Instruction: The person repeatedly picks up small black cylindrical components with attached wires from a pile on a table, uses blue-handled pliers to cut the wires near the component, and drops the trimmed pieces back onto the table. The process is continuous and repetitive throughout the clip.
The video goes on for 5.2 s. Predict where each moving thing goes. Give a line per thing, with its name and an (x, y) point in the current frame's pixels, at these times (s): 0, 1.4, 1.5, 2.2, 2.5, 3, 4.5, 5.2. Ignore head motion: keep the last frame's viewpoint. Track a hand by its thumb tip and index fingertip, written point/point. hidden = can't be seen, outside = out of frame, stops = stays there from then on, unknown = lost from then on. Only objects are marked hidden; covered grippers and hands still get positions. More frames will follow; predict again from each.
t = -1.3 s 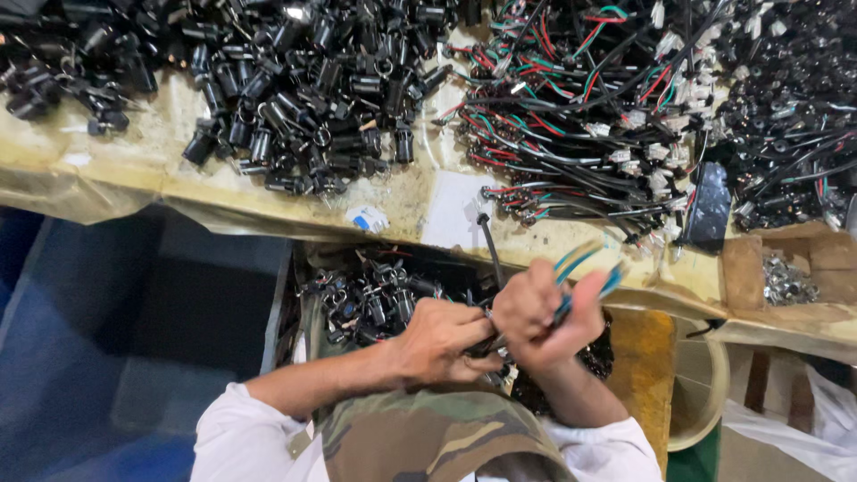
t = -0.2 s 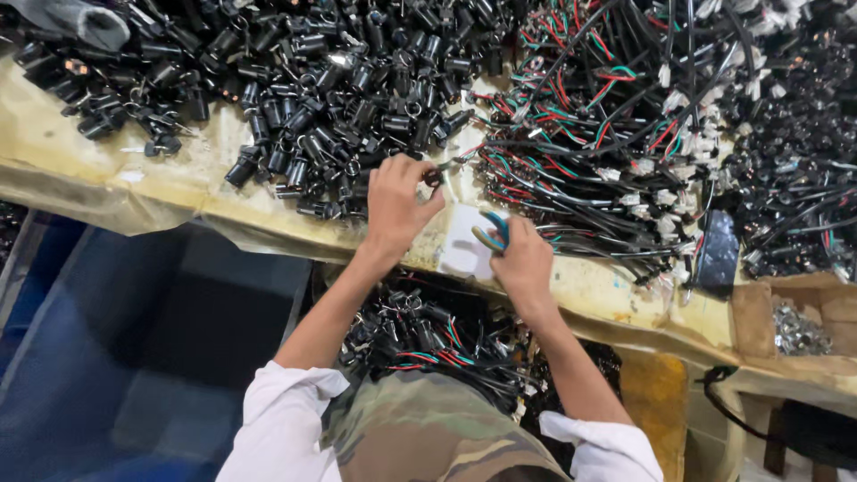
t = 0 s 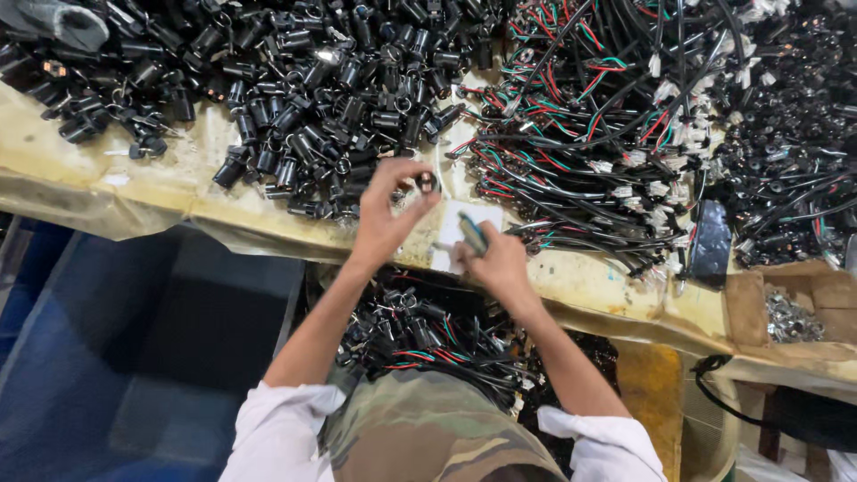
blue-handled pliers: (474, 236) (568, 345) (580, 354) (497, 196) (481, 251) (468, 261) (584, 330) (469, 220)
black cylindrical key switch: (424, 182) (468, 331) (483, 361) (419, 341) hidden hidden hidden hidden
black cable with colored wires: (549, 230) (483, 249) (507, 280) (471, 367) hidden hidden hidden hidden
black cylindrical key switch: (445, 116) (445, 116) (445, 116) (445, 116) (450, 114) (443, 234) (498, 361) (426, 338)
black cable with colored wires: hidden hidden hidden hidden hidden (546, 224) (512, 280) (479, 362)
left hand: (436, 198)/(426, 170) (482, 340)/(484, 318) (490, 376)/(490, 349) (407, 381)/(440, 349) (462, 126)/(450, 110) (463, 248)/(443, 223) (507, 371)/(495, 355) (430, 357)/(448, 332)
right hand: (465, 248)/(476, 236) (530, 361)/(526, 333) (645, 377)/(569, 355) (500, 198)/(509, 184) (469, 254)/(474, 236) (473, 274)/(472, 250) (664, 320)/(591, 333) (474, 234)/(477, 211)

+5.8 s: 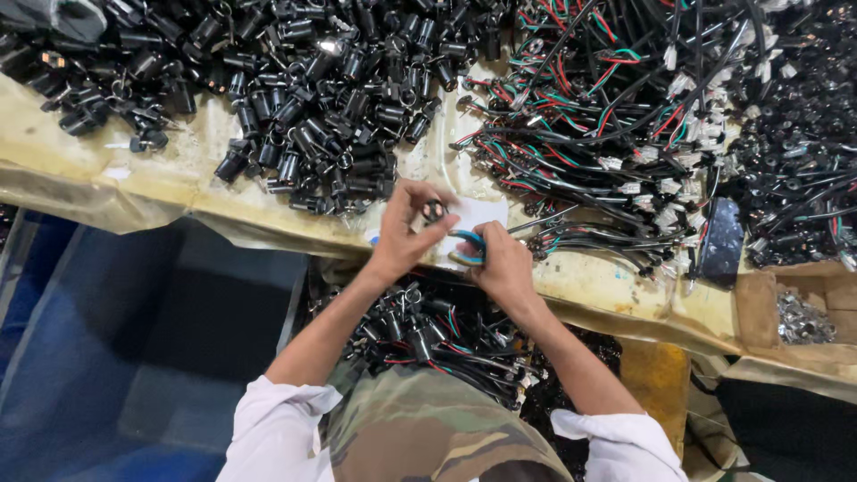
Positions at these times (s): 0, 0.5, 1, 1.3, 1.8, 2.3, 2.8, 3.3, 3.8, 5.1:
blue-handled pliers: (471, 248) (514, 285) (510, 282) (590, 309) (604, 336) (492, 270) (558, 194) (574, 214) (459, 175) (517, 261)
black cylindrical key switch: (434, 210) (465, 303) (453, 303) (483, 334) (483, 332) (404, 188) (424, 323) hidden hidden hidden
black cable with colored wires: (542, 220) (536, 221) (534, 227) (537, 243) (539, 254) (488, 177) (481, 358) hidden hidden hidden
bunch of black cables: hidden hidden hidden hidden hidden (614, 236) (630, 201) (616, 202) (595, 208) (595, 208)
black cylindrical key switch: hidden hidden hidden hidden hidden hidden hidden hidden (409, 174) (436, 262)
left hand: (458, 216)/(435, 191) (483, 326)/(475, 302) (473, 310)/(463, 296) (498, 352)/(494, 323) (498, 348)/(490, 326) (442, 187)/(444, 167) (413, 376)/(444, 332) (431, 129)/(430, 88) (415, 197)/(410, 170) (433, 271)/(448, 265)
right hand: (465, 254)/(480, 232) (480, 310)/(492, 291) (475, 286)/(490, 287) (679, 337)/(586, 317) (630, 350)/(576, 346) (482, 260)/(495, 250) (554, 207)/(564, 194) (571, 227)/(569, 201) (454, 183)/(467, 163) (482, 261)/(496, 249)

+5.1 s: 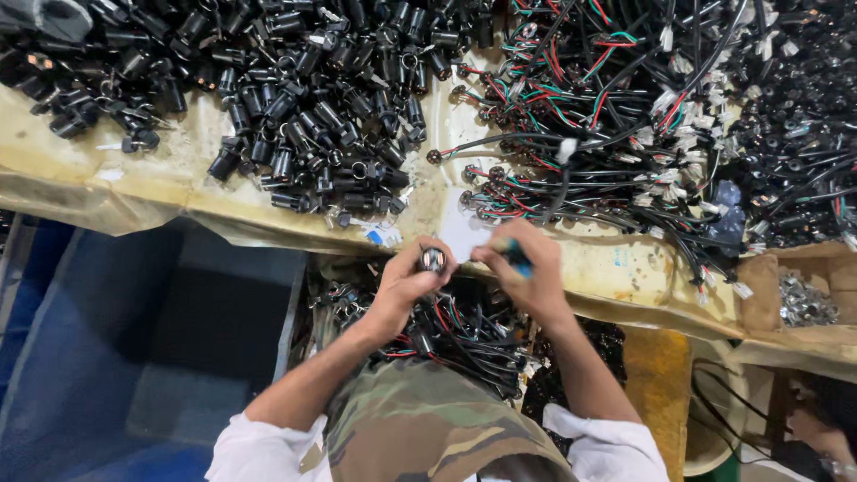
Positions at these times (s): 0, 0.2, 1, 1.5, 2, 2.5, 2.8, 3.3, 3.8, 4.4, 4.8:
blue-handled pliers: (514, 256) (533, 310) (517, 297) (572, 310) (514, 177) (454, 241) (452, 237) (460, 241) (460, 242) (485, 249) (491, 312)
black cylindrical key switch: (433, 260) (430, 274) (458, 304) (487, 359) (424, 382) hidden hidden hidden hidden hidden hidden
black cable with colored wires: (557, 201) (548, 233) (515, 240) (509, 270) (488, 409) hidden hidden hidden hidden hidden hidden
black cylindrical key switch: hidden hidden hidden hidden hidden (387, 180) (418, 198) (437, 256) (436, 268) (436, 257) (451, 321)
black cable with colored wires: hidden hidden hidden hidden hidden (511, 172) (514, 166) (526, 171) (523, 161) (514, 182) (461, 244)
left hand: (429, 269)/(445, 262) (427, 264)/(444, 277) (475, 317)/(476, 295) (498, 369)/(486, 348) (434, 403)/(451, 399) (392, 198)/(391, 179) (428, 218)/(416, 183) (454, 281)/(459, 259) (459, 288)/(464, 266) (453, 271)/(458, 257) (464, 346)/(461, 326)
right hand: (479, 257)/(493, 244) (486, 297)/(501, 288) (474, 311)/(500, 294) (614, 281)/(565, 313) (478, 194)/(503, 185) (449, 261)/(459, 247) (463, 256)/(457, 227) (457, 254)/(462, 231) (460, 256)/(461, 226) (475, 260)/(475, 239) (463, 323)/(462, 308)

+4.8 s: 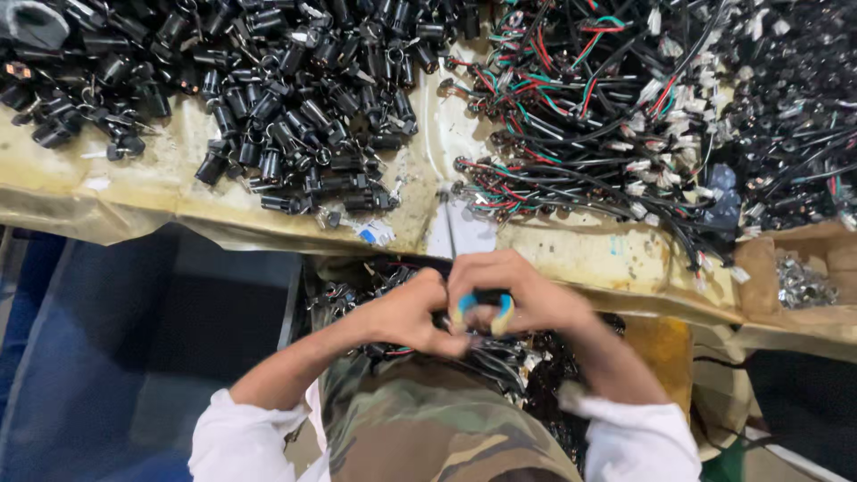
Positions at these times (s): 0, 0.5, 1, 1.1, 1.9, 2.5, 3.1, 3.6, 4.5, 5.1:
blue-handled pliers: (482, 308) (484, 311) (527, 291) (543, 294) (509, 304) (542, 301) (461, 141) (493, 248) (507, 260) (541, 291)
black cylindrical key switch: (443, 319) (435, 327) (445, 292) (448, 290) (441, 308) (473, 369) (425, 350) hidden hidden hidden
black cable with colored wires: (450, 241) (448, 236) (492, 225) (506, 231) (463, 229) (468, 273) (508, 379) hidden hidden hidden
black cylindrical key switch: hidden hidden (370, 200) (370, 200) (370, 200) (370, 200) (370, 200) (364, 206) (414, 237) (439, 275)
black cable with colored wires: hidden hidden hidden hidden hidden hidden hidden (442, 180) (471, 188) (476, 213)
left hand: (457, 344)/(454, 323) (461, 356)/(457, 341) (470, 312)/(469, 293) (465, 316)/(474, 286) (460, 329)/(451, 312) (488, 382)/(466, 363) (410, 386)/(421, 362) (374, 218)/(370, 188) (416, 243)/(429, 228) (452, 288)/(461, 268)
right hand: (454, 321)/(453, 306) (450, 326)/(452, 312) (474, 290)/(484, 280) (487, 296)/(501, 283) (461, 302)/(482, 291) (591, 258)/(546, 299) (464, 161)/(476, 144) (456, 235)/(457, 243) (463, 259)/(477, 248) (475, 284)/(490, 271)

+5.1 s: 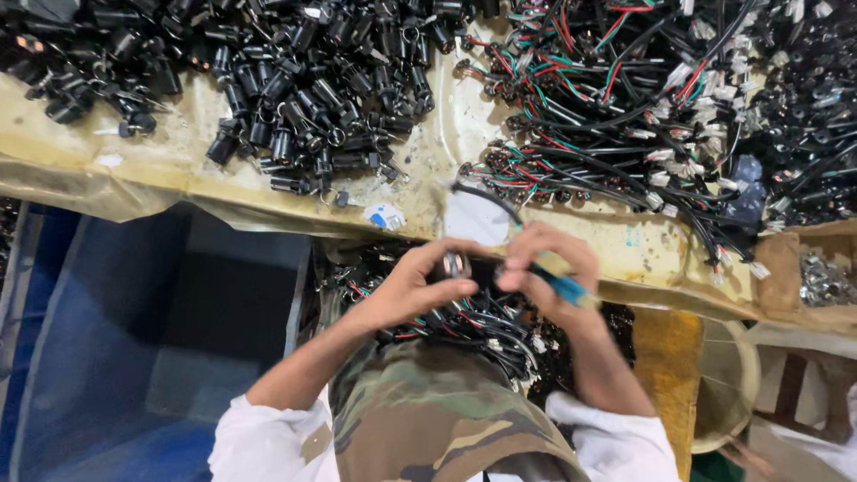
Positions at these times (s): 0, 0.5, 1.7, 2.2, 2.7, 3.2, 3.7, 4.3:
blue-handled pliers: (557, 284) (496, 273) (462, 211) (471, 211) (733, 190) (512, 297) (497, 290) (570, 286)
black cylindrical key switch: (453, 264) (452, 289) hidden hidden hidden hidden hidden hidden
black cylindrical key switch: hidden hidden (309, 165) (415, 191) (433, 246) (456, 295) (447, 297) (473, 319)
black cable with colored wires: hidden hidden hidden hidden (577, 135) (478, 213) (454, 231) (472, 243)
left hand: (465, 277)/(474, 257) (471, 306)/(470, 283) (347, 180)/(342, 142) (429, 204)/(427, 176) (470, 263)/(442, 230) (482, 322)/(477, 303) (468, 308)/(462, 290) (489, 340)/(478, 319)
right hand: (489, 274)/(505, 262) (459, 286)/(484, 279) (466, 220)/(472, 209) (477, 220)/(480, 201) (649, 199)/(647, 183) (478, 304)/(485, 285) (459, 282)/(482, 274) (586, 283)/(542, 299)

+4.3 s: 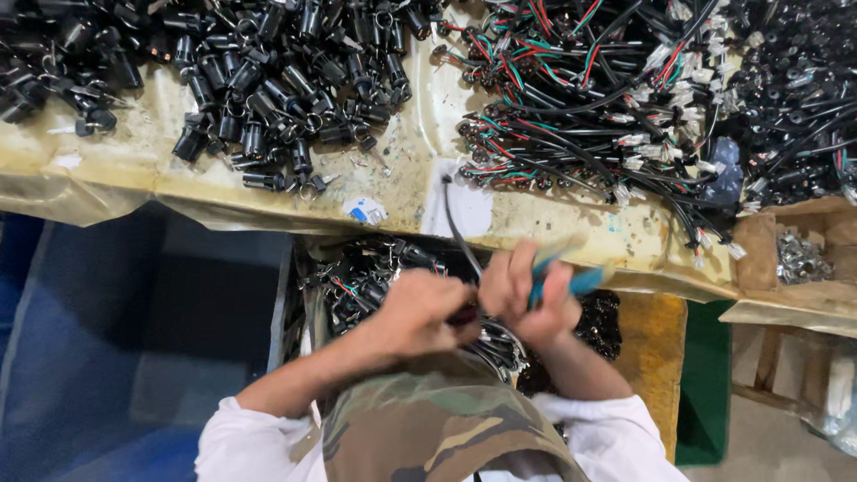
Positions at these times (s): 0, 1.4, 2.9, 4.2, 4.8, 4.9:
blue-handled pliers: (557, 278) (456, 223) (541, 284) (520, 171) (529, 198) (530, 204)
black cylindrical key switch: hidden (386, 162) (443, 295) hidden hidden hidden
black cable with colored wires: hidden (511, 175) (450, 212) hidden hidden hidden
left hand: (479, 335)/(466, 315) (401, 176)/(379, 151) (462, 301)/(458, 281) (453, 249)/(463, 231) (496, 176)/(489, 166) (496, 180)/(493, 170)
right hand: (572, 276)/(530, 292) (453, 230)/(459, 214) (495, 293)/(500, 274) (500, 182)/(519, 167) (517, 193)/(523, 181) (516, 192)/(522, 184)

